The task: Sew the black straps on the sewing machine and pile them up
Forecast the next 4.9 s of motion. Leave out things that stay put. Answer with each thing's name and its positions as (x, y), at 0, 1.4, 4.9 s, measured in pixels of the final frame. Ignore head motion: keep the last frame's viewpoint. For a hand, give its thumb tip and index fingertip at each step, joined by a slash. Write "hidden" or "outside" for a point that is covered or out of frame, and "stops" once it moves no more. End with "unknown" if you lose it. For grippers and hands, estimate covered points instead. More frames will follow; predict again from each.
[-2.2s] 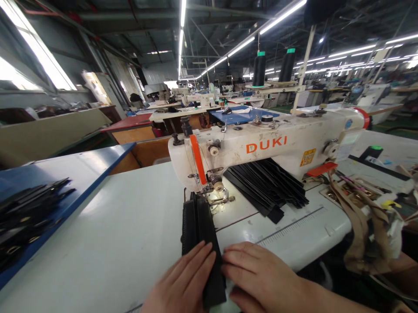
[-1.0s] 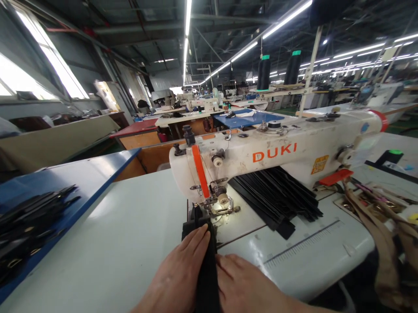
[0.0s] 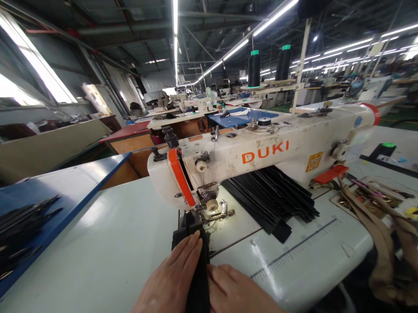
black fabric strap assembly: (199, 275) (201, 298) (193, 248)
left hand: (182, 279)/(203, 243) (197, 258)/(206, 240) unknown
right hand: (197, 306)/(196, 283) (207, 276)/(211, 277) (222, 293)/(218, 287)

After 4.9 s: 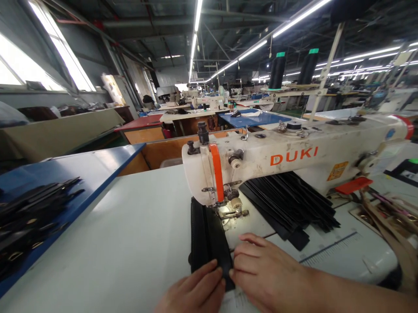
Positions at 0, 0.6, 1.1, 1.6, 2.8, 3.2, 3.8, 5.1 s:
black fabric strap assembly: (209, 241) (205, 215) (191, 212) (175, 261) outside hidden hidden hidden
wide black fabric panel: hidden hidden hidden hidden hidden hidden outside (178, 256)
right hand: (238, 288)/(233, 282) (228, 237)/(225, 237) (232, 236)/(232, 245) (213, 298)/(210, 311) (220, 281)/(214, 294) (220, 280)/(215, 294) (221, 277)/(218, 295) (217, 279)/(206, 286)

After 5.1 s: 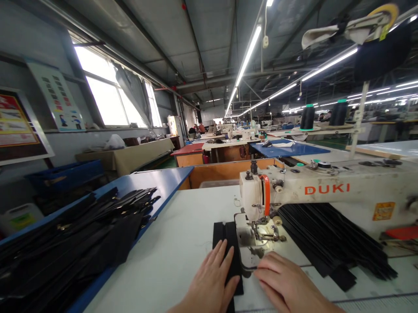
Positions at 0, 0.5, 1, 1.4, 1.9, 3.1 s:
wide black fabric panel: (229, 256) (230, 259) (232, 260) (237, 260) (238, 257) (239, 254)
left hand: (235, 277)/(234, 248) (241, 294)/(243, 257) (234, 277)/(230, 248) (237, 272)/(238, 245) (241, 270)/(238, 245) (241, 272)/(245, 258)
right hand: (263, 279)/(254, 284) (260, 284)/(251, 284) (254, 294)/(253, 291) (248, 297)/(242, 269) (251, 296)/(244, 281) (306, 240)/(305, 241)

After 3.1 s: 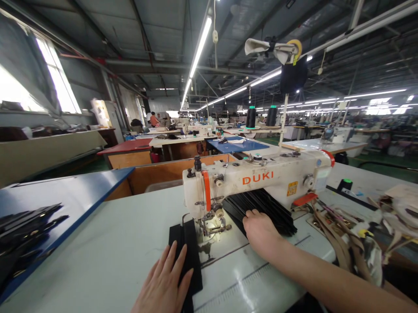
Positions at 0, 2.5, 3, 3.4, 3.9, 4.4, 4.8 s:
wide black fabric panel: (185, 263) hidden hidden (180, 269) (187, 265) (188, 268) (189, 271)
narrow black strap: (255, 217) hidden hidden (168, 304) (178, 291) (178, 294) (177, 289)

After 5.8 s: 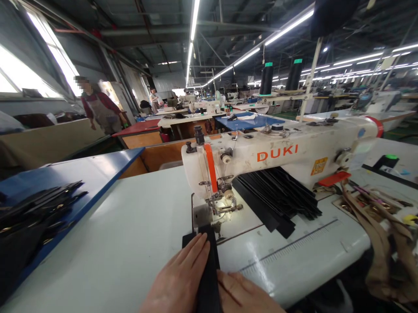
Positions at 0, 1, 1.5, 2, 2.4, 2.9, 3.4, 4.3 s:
wide black fabric panel: (201, 276) (202, 267) (201, 264) (202, 266) (202, 266) (202, 268) (204, 276) (211, 265)
narrow black strap: (209, 278) (209, 268) (209, 266) (210, 267) (210, 268) (210, 269) (211, 278) (215, 264)
left hand: (187, 269)/(210, 246) (187, 267)/(211, 238) (188, 268)/(211, 238) (189, 270)/(212, 237) (190, 269)/(213, 236) (191, 268)/(214, 236) (189, 257)/(212, 238) (206, 233)/(215, 222)
right hand: (215, 304)/(196, 293) (214, 293)/(201, 282) (216, 290)/(202, 279) (216, 291)/(199, 282) (215, 293)/(200, 282) (216, 292)/(200, 283) (219, 275)/(217, 260) (218, 241)/(221, 244)

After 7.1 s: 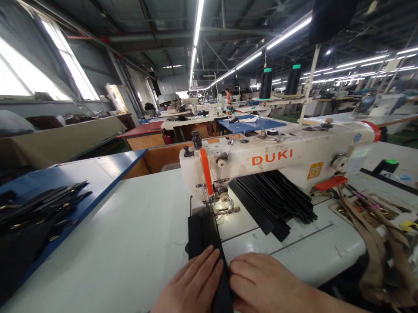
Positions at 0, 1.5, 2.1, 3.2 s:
wide black fabric panel: (205, 259) (201, 262) (203, 258) (202, 275)
narrow black strap: (216, 261) (208, 263) (210, 259) (209, 275)
left hand: (203, 282)/(222, 255) (194, 266)/(214, 232) (192, 265)/(214, 233) (191, 259)/(212, 240)
right hand: (230, 306)/(235, 290) (207, 288)/(210, 284) (212, 283)/(210, 284) (210, 294)/(213, 289)

